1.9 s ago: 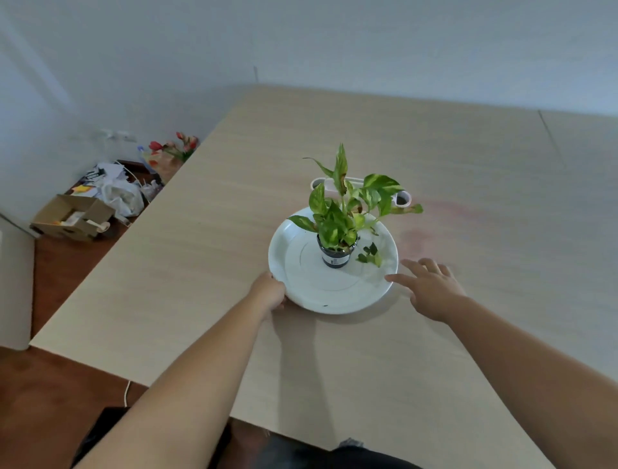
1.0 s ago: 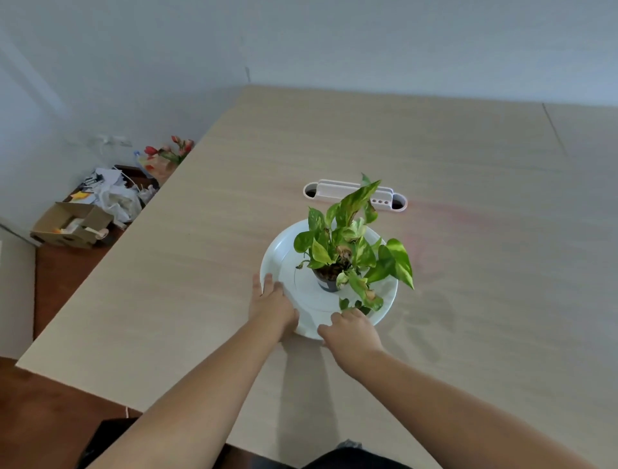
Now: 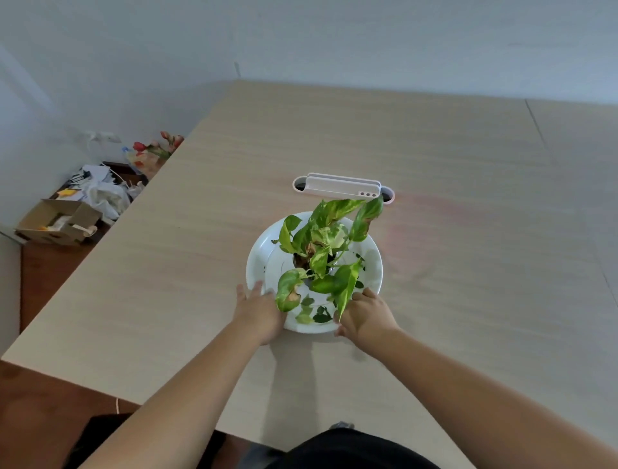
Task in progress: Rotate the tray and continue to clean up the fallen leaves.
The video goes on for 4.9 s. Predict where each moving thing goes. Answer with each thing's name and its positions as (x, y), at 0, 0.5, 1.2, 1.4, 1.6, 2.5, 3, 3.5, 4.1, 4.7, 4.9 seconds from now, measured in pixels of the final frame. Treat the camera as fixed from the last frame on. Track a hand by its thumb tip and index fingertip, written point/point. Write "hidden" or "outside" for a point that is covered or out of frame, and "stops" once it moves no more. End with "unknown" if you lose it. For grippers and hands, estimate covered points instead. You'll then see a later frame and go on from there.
round white tray: (315, 272) (336, 278) stops
potted pothos plant: (320, 254) (332, 264) stops
bunch of small green leaves: (314, 312) (316, 319) (325, 319) (325, 319) (325, 319) (329, 319) (328, 319) (330, 322) (327, 324) (321, 325) hidden
bunch of dark and light green leaves: (359, 274) (375, 298) (360, 305) (360, 305) (360, 305) (358, 321) (359, 314) (354, 319) (353, 325) (355, 324) (361, 318)
left hand: (281, 305)/(285, 293) (274, 284)/(281, 273) (292, 293)/(293, 277) (302, 294)/(296, 282) (305, 313)/(305, 308) (319, 311)/(321, 309) (307, 302)/(307, 302) (319, 315)/(324, 314) (321, 313)/(320, 309) (324, 312)/(315, 289) (310, 307)/(311, 289)
right hand: (337, 328)/(345, 324) (325, 345)/(328, 326) (348, 342)/(347, 325) (347, 342)/(347, 326) (347, 343)/(347, 327) (364, 309)/(355, 304) (369, 307)/(366, 289) (362, 316)/(348, 308) (364, 313)/(355, 313) (353, 319)/(360, 304) (368, 311)/(370, 317)

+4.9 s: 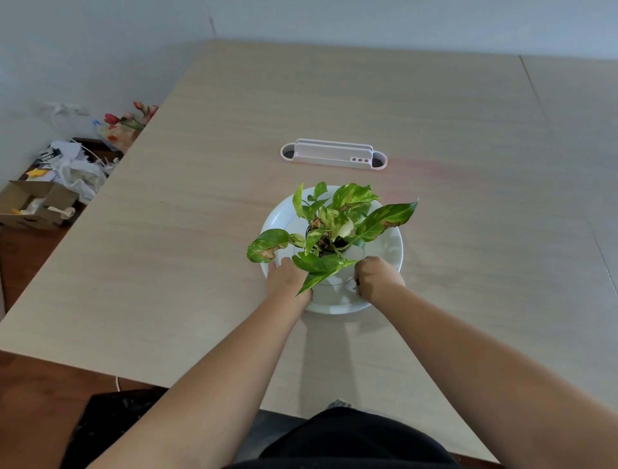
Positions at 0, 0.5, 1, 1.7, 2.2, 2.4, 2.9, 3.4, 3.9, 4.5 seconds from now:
bunch of small green leaves: hidden hidden hidden (177, 311) outside outside outside outside hidden hidden
bunch of dark and light green leaves: (357, 285) (361, 281) (364, 263) (251, 313) (44, 429) (13, 459) outside outside hidden hidden
left hand: (305, 277)/(306, 259) (301, 267)/(301, 279) (287, 267)/(292, 269) (193, 315)/(186, 311) (35, 435)/(28, 437) outside outside outside (104, 310)/(111, 298) (287, 286)/(290, 273)
right hand: (364, 278)/(366, 284) (365, 279)/(364, 283) (361, 271)/(363, 266) (248, 315)/(250, 308) (52, 430)/(47, 422) (21, 459)/(15, 455) (31, 457)/(34, 456) (30, 437)/(18, 437) (141, 317)/(131, 313) (323, 294)/(315, 297)

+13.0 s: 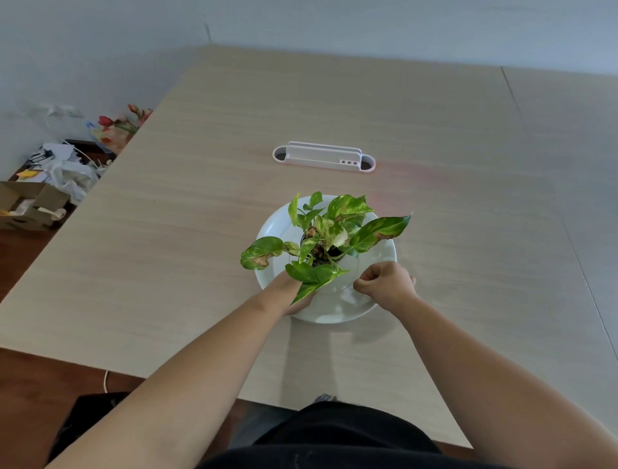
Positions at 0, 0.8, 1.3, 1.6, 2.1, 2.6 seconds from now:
small green leaf piece: hidden (152, 355) outside outside outside hidden
tiny dark leaf scrap: (358, 283) (206, 339) (5, 446) outside outside hidden
left hand: (311, 280)/(308, 264) (159, 349)/(160, 352) outside outside outside outside
right hand: (356, 281)/(364, 286) (206, 343)/(211, 343) (14, 441)/(18, 439) outside outside/(2, 446) outside

